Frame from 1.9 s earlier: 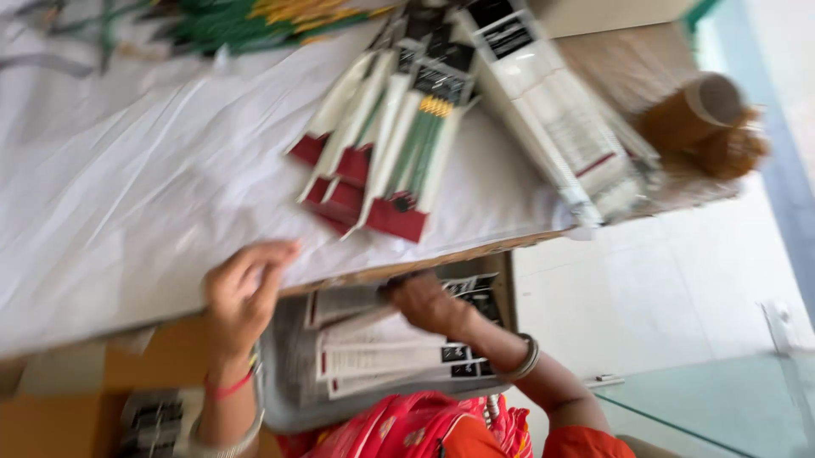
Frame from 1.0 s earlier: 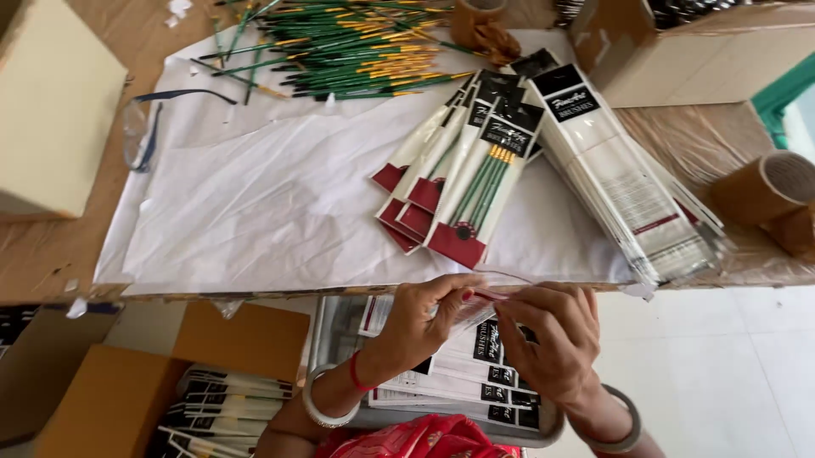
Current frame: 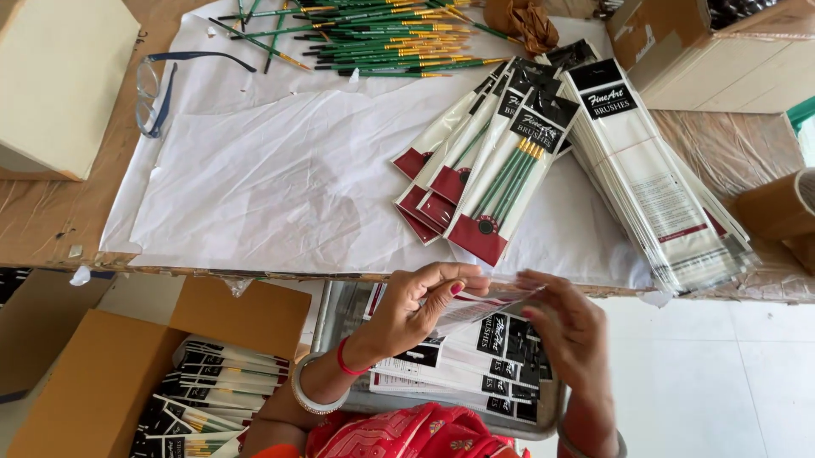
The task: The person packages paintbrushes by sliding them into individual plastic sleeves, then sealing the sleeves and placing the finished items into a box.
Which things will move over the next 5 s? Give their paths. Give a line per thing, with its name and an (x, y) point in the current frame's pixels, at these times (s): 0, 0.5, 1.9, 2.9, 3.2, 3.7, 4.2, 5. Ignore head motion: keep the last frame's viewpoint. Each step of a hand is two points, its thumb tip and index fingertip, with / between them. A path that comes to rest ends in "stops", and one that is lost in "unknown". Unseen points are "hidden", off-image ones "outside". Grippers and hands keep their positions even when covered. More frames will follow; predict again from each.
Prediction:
paintbrush packet with black header: (469, 312) (450, 321) (516, 176) stops
paintbrush packet with black header: hidden hidden (441, 332) (465, 317) (468, 327) (460, 330) (457, 333) (435, 326)
left hand: (460, 287)/(477, 273) (435, 299)/(449, 291) (379, 242)/(382, 246) (461, 291)/(469, 282) (469, 307)/(482, 293) (448, 316)/(468, 288) (443, 311)/(447, 302) (416, 303)/(422, 296)
right hand: (539, 305)/(537, 278) (511, 294)/(509, 299) (452, 344)/(461, 309) (516, 317)/(534, 301) (480, 304)/(476, 277) (656, 324)/(653, 312) (509, 311)/(510, 310) (476, 335)/(485, 308)

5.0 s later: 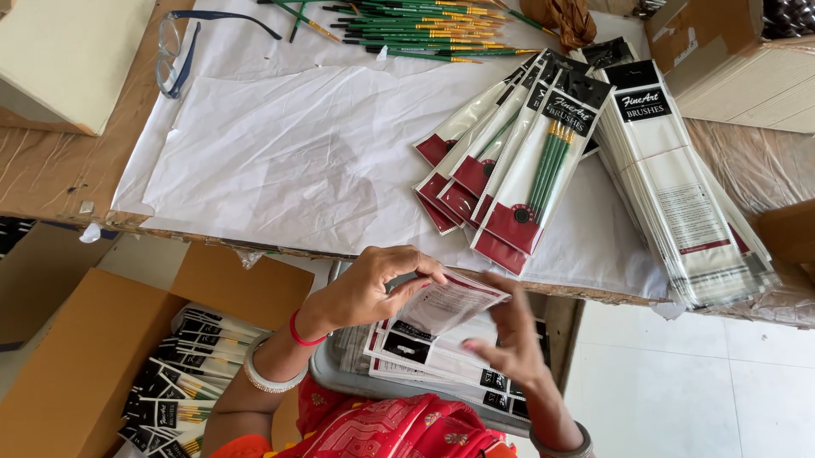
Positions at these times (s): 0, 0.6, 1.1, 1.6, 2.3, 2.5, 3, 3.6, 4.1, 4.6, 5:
paintbrush packet with black header: (443, 309) (551, 190) stops
paintbrush packet with black header: hidden (444, 320) (449, 321) (461, 323) (485, 316) (485, 332) (477, 319) (462, 319) (451, 309) (496, 327) (519, 158)
left hand: (429, 285)/(436, 278) (386, 221)/(390, 223) (387, 220)/(391, 222) (357, 255)/(368, 224) (487, 295)/(503, 277) (491, 306)/(504, 290) (461, 308)/(484, 293) (447, 297)/(457, 290) (440, 284)/(446, 277) (413, 284)/(428, 290) (379, 230)/(394, 231)
right hand: (487, 322)/(498, 295) (504, 312)/(499, 295) (449, 339)/(455, 307) (460, 350)/(459, 331) (499, 301)/(502, 276) (498, 305)/(500, 277) (663, 325)/(661, 303) (525, 302)/(522, 306) (500, 295)/(504, 287) (475, 342)/(472, 319) (559, 268)/(522, 259)

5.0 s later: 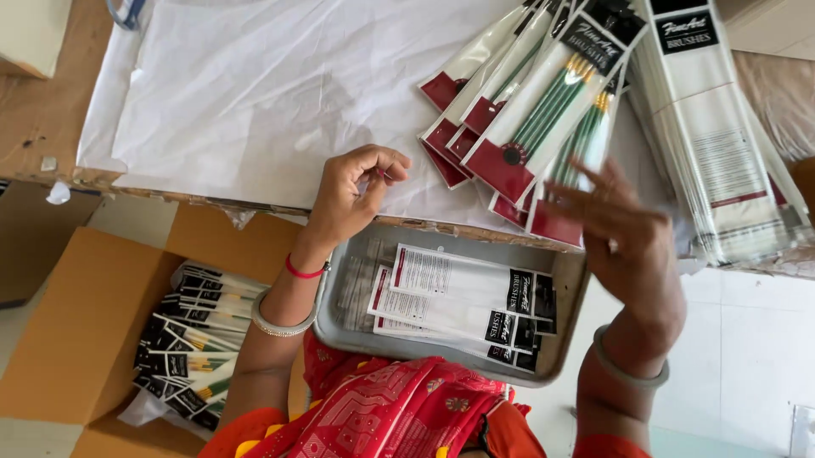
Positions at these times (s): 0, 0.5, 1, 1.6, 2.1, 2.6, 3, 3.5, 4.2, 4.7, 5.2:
paintbrush packet with black header: (474, 282) (461, 281) (483, 269) (496, 269) (515, 253) (503, 293) (486, 277) (460, 272) (447, 270) (628, 288) (577, 99)
left hand: (380, 176)/(399, 178) (384, 177)/(401, 181) (469, 281)/(476, 225) (497, 245)/(513, 229) (490, 255)/(506, 246) (499, 284)/(509, 272) (473, 262)/(497, 244) (457, 247)/(457, 235) (449, 242)/(452, 230) (380, 188)/(387, 198) (388, 167)/(394, 171)
right hand: (586, 225)/(546, 214) (452, 291)/(460, 257) (469, 289)/(468, 276) (509, 254)/(514, 222) (611, 276)/(616, 268) (515, 272)/(521, 248) (680, 301)/(673, 291) (518, 254)/(519, 252) (519, 243)/(518, 245) (652, 337)/(656, 321) (446, 313)/(449, 285)

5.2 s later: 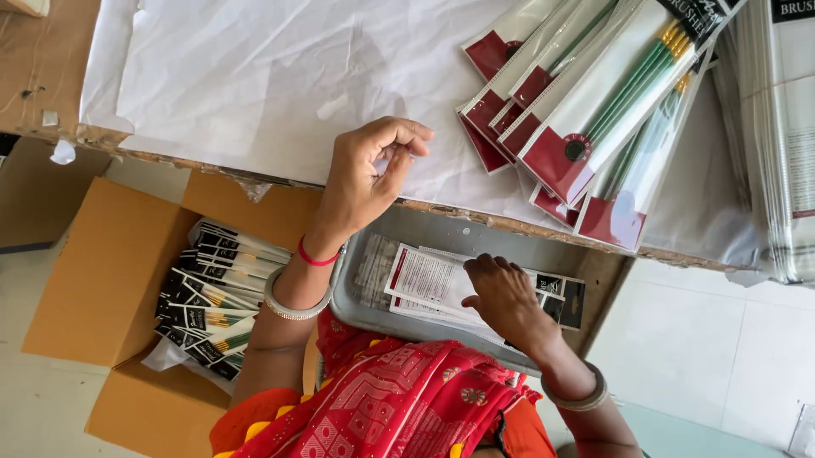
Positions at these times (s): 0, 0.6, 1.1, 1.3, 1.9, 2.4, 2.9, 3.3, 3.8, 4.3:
paintbrush packet with black header: (465, 286) (549, 284) (551, 280) (540, 299) (534, 279) (491, 256) (493, 240) (511, 256) (717, 114) outside
paintbrush packet with black header: hidden hidden hidden hidden hidden hidden hidden hidden (514, 315) (485, 281)
left hand: (410, 147)/(416, 152) (440, 269)/(470, 205) (538, 248)/(558, 229) (533, 260)/(563, 234) (515, 251)/(542, 226) (493, 221)/(499, 209) (484, 200)/(502, 194) (491, 233)/(505, 214) (436, 166)/(455, 148) (435, 161)/(447, 153)
right hand: (463, 301)/(468, 273) (484, 299)/(491, 281) (597, 265)/(619, 252) (550, 259)/(565, 228) (716, 310)/(714, 292) (562, 224)/(566, 219) (574, 210)/(560, 210) (549, 266)/(575, 229) (694, 193)/(698, 158) (470, 287)/(479, 252)

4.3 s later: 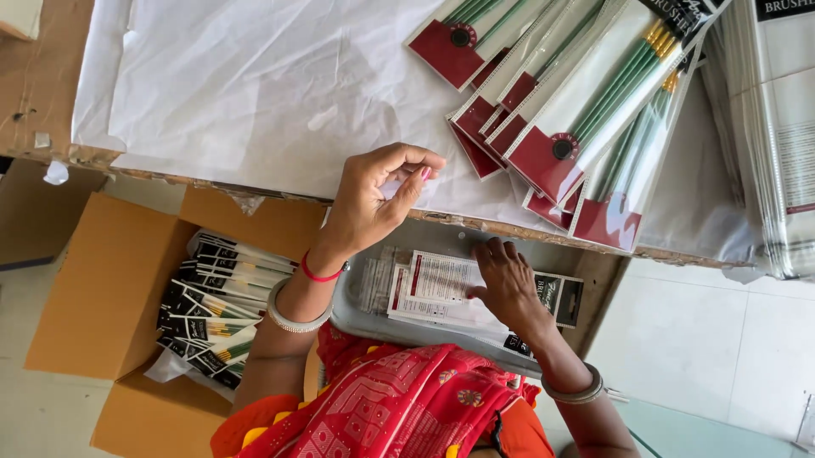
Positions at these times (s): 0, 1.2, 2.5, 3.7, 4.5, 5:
paintbrush packet with black header: (481, 286) (546, 330) (493, 249) (688, 96) (674, 86) (674, 86)
paintbrush packet with black header: hidden hidden (479, 311) (479, 311) (443, 291) (559, 265)
left hand: (425, 169)/(437, 162) (545, 269)/(574, 244) (484, 201)/(506, 200) (415, 154)/(433, 160) (396, 173)/(412, 160) (536, 252)/(553, 237)
right hand: (468, 291)/(476, 256) (561, 275)/(570, 250) (591, 197)/(582, 202) (696, 196)/(679, 164) (479, 310)/(489, 298) (603, 288)/(651, 278)

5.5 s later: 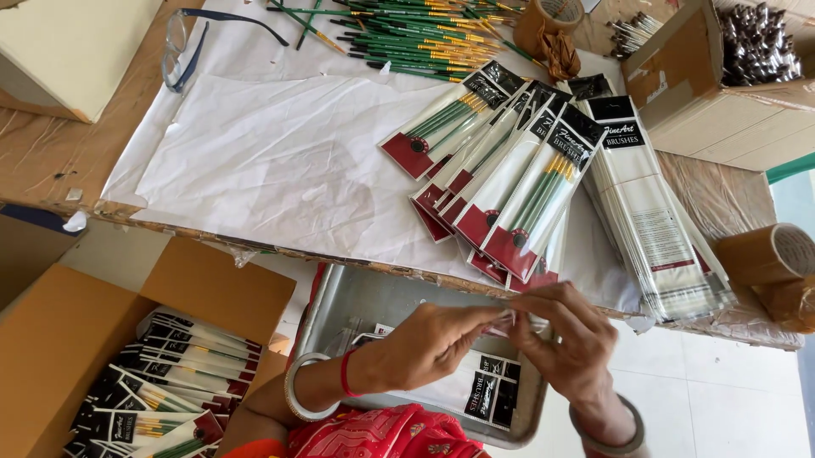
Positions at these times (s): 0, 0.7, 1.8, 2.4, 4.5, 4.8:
paintbrush packet with black header: (499, 327) (462, 291) (485, 306) (549, 158) stops
paintbrush packet with black header: hidden (437, 369) (437, 369) (437, 369) (492, 327) (469, 326)
left hand: (479, 327)/(498, 311) (457, 267)/(459, 257) (427, 288)/(452, 280) (390, 225)/(401, 217) (320, 282)/(335, 258) (472, 295)/(477, 290)
right hand: (525, 309)/(531, 297) (513, 277)/(515, 273) (486, 322)/(485, 294) (464, 342)/(460, 325) (520, 335)/(520, 314) (494, 332)/(510, 312)

